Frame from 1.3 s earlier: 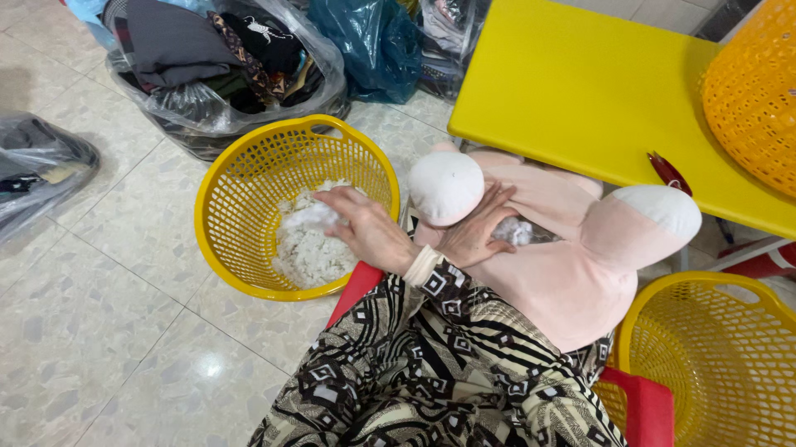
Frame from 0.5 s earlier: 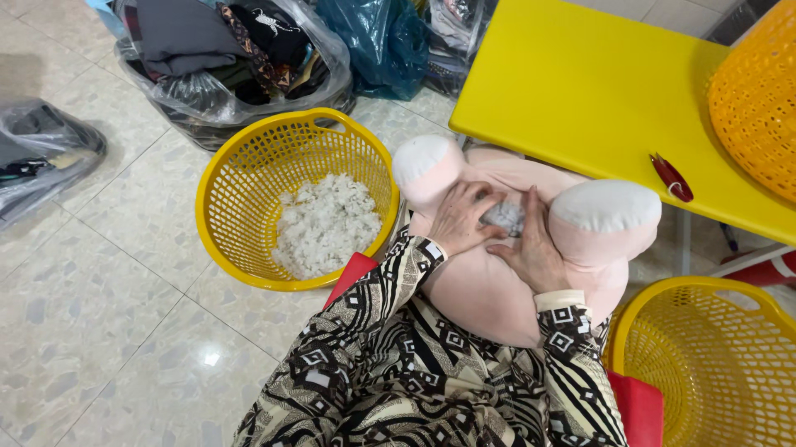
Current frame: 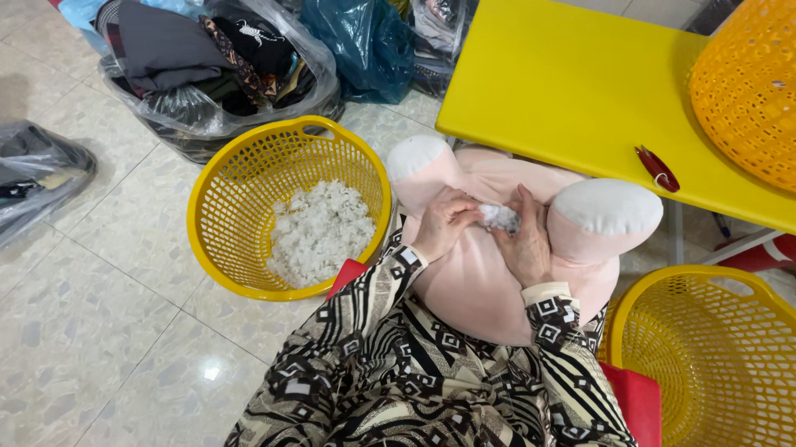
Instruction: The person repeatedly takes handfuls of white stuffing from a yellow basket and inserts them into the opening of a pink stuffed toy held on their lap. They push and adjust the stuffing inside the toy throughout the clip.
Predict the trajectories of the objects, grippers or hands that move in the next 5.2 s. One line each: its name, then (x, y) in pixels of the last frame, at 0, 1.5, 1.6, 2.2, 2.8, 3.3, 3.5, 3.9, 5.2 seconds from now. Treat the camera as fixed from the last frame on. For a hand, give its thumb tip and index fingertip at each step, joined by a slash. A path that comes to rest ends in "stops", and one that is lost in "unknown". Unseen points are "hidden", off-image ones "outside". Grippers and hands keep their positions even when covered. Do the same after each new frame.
pink stuffed toy: (515, 246) (516, 243) (514, 245) (513, 252) (516, 255) (515, 254) (513, 255) (517, 254) (536, 251)
clump of white stuffing: (499, 217) hidden hidden hidden (518, 229) stops
left hand: (479, 214)/(478, 208) (453, 169)/(451, 158) (452, 162)/(450, 159) (444, 156)/(447, 161) (444, 160)/(455, 168) (462, 168)/(461, 168) (479, 168)/(480, 169) (496, 199)/(496, 192) (441, 199)/(465, 153)
right hand: (495, 227)/(523, 184) (484, 185)/(498, 150) (485, 182)/(495, 146) (483, 179)/(482, 180) (505, 196)/(497, 170) (508, 178)/(503, 177) (498, 181)/(498, 197) (522, 190)/(532, 184) (473, 279)/(485, 257)

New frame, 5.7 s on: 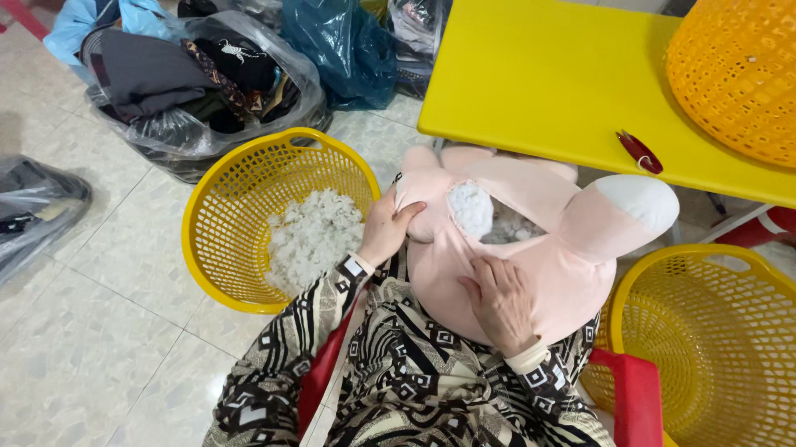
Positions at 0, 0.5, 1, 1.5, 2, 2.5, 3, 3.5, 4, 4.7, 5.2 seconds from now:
pink stuffed toy: (516, 248) (515, 251) (513, 245) (502, 248) (504, 247) (503, 243) (506, 237) (501, 247) (503, 241) (507, 239) (500, 238)
clump of white stuffing: (470, 209) (470, 209) (470, 209) (456, 223) (477, 222) (471, 209) (477, 218) (475, 218) (479, 213) (471, 216) (468, 217)
left hand: (426, 205)/(417, 187) (443, 216)/(438, 165) (472, 258)/(450, 169) (468, 267)/(478, 185) (471, 238)/(476, 202) (469, 230)/(467, 195) (469, 234)/(466, 194) (476, 254)/(460, 184) (470, 233)/(474, 209) (467, 234)/(467, 209) (464, 237)/(465, 208)
right hand: (461, 279)/(474, 261) (454, 282)/(463, 270) (485, 240)/(494, 210) (472, 228)/(474, 216) (502, 222)/(503, 223) (479, 208)/(475, 205) (317, 237)/(308, 212) (480, 226)/(484, 202) (509, 213)/(507, 211) (307, 237)/(289, 205) (470, 205)/(475, 199)

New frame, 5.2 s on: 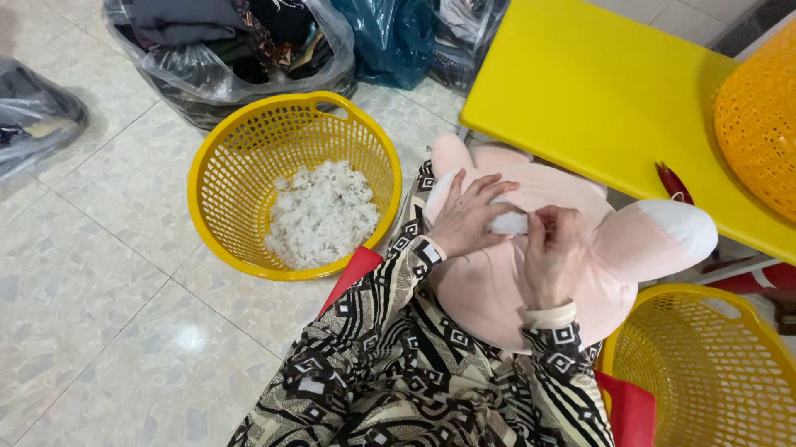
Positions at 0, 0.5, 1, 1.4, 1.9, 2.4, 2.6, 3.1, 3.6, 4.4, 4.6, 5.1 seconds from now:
pink stuffed toy: (541, 251) (543, 253) (545, 256) (554, 255) (552, 261) (552, 254) (549, 257) (553, 256) stops
clump of white stuffing: (509, 223) (502, 223) (490, 202) (504, 224) (505, 218) (489, 199) (484, 199) (497, 205) (509, 217) (498, 210) stops
left hand: (503, 243)/(510, 213) (503, 240)/(508, 218) (505, 239)/(506, 215) (505, 242)/(504, 214) (503, 232)/(506, 206) (486, 189)/(491, 191) (485, 177)/(489, 179) (361, 192)/(339, 170) (505, 226)/(516, 213) (377, 142)/(378, 135) (377, 190)/(351, 153) (480, 252)/(485, 173)
right hand: (525, 214)/(533, 208) (532, 231)/(532, 225) (515, 209)/(510, 198) (384, 225)/(376, 192) (503, 241)/(544, 210) (470, 210)/(497, 191) (476, 210)/(493, 198) (468, 221)/(523, 186) (472, 220)/(561, 187) (464, 222)/(548, 183) (462, 222)/(543, 178) (485, 240)/(516, 190)

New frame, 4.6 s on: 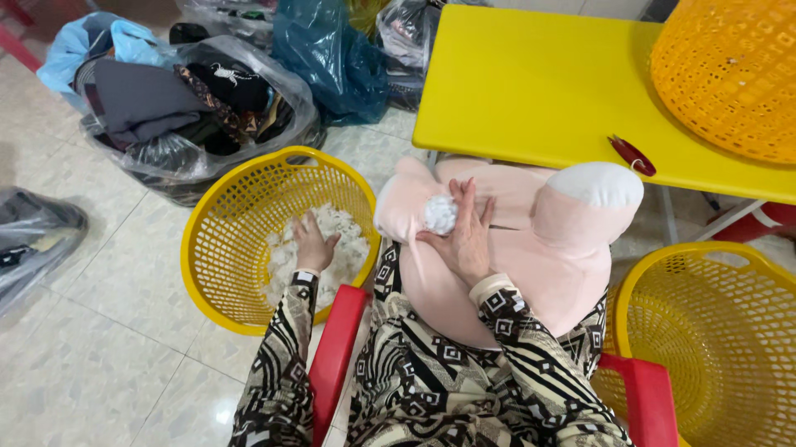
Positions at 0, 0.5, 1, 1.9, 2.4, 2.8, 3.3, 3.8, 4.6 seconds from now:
pink stuffed toy: (510, 246) (507, 246) (499, 245) (510, 241) (493, 248) (493, 244) (493, 241) (492, 245) (497, 246)
clump of white stuffing: (439, 214) (439, 214) (443, 226) (452, 220) (450, 222) (441, 219) (367, 222) (445, 216) (444, 221)
left hand: (341, 223)/(309, 195) (439, 257)/(424, 184) (452, 254)/(443, 198) (456, 246)/(436, 192) (455, 248)/(431, 195) (450, 244)/(450, 207) (449, 241)/(411, 182) (452, 247)/(420, 184) (454, 244)/(436, 192)
right hand: (417, 234)/(475, 175) (441, 245)/(455, 192) (451, 231)/(446, 224) (298, 265)/(286, 235) (447, 237)/(458, 218) (461, 230)/(459, 225) (378, 223)/(369, 210) (461, 213)/(465, 211) (470, 230)/(464, 221)

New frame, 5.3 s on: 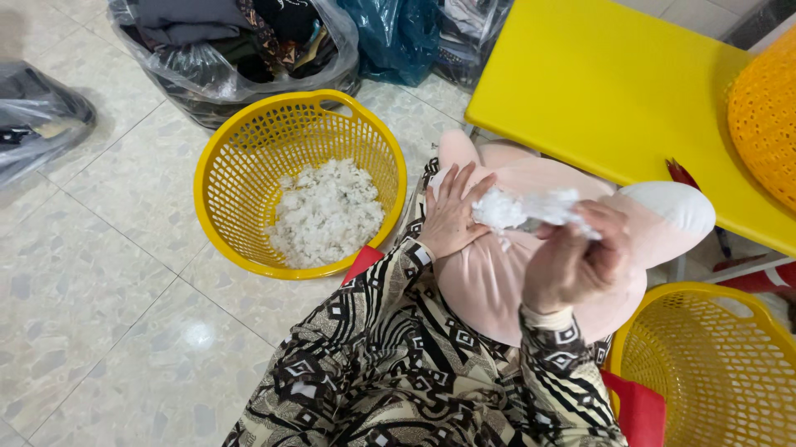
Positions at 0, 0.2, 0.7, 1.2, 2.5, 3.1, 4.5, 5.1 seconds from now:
clump of white stuffing: (553, 207) (362, 208) (496, 205) stops
left hand: (489, 232)/(491, 177) (492, 228)/(494, 175) (489, 228)/(488, 173) (496, 237)/(519, 188) (495, 235)/(507, 182) (500, 235)/(508, 184) (497, 233)/(500, 174) (496, 234)/(507, 184)
right hand: (566, 222)/(570, 217) (384, 220)/(378, 205) (477, 226)/(517, 195) (505, 224)/(503, 216) (407, 224)/(403, 206) (505, 218)/(504, 209) (378, 229)/(375, 202) (499, 221)/(499, 215)

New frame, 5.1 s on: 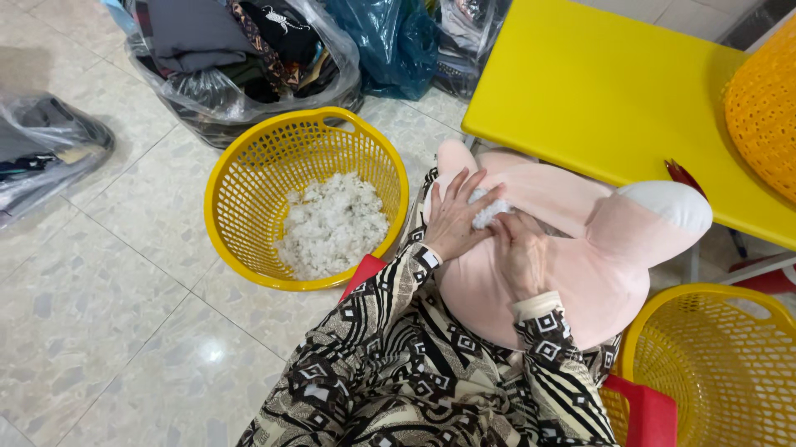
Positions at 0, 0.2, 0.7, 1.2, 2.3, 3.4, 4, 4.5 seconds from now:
pink stuffed toy: (547, 251) (546, 247) (540, 243) (536, 239) (538, 240) (538, 237) (547, 242) (538, 243)
clump of white stuffing: (489, 209) (489, 206) (448, 189) (482, 201) (458, 201) (480, 201) stops
left hand: (494, 233)/(502, 183) (493, 227)/(503, 186) (456, 212)/(452, 179) (484, 237)/(481, 162) (495, 228)/(495, 181) (495, 230)/(491, 171) (494, 233)/(490, 177) (425, 160)/(452, 177)
right hand: (495, 220)/(496, 214) (505, 222)/(504, 216) (468, 201)/(458, 178) (490, 225)/(481, 192) (474, 207)/(470, 198) (491, 201)/(489, 198) (364, 211)/(353, 178) (448, 240)/(455, 220)

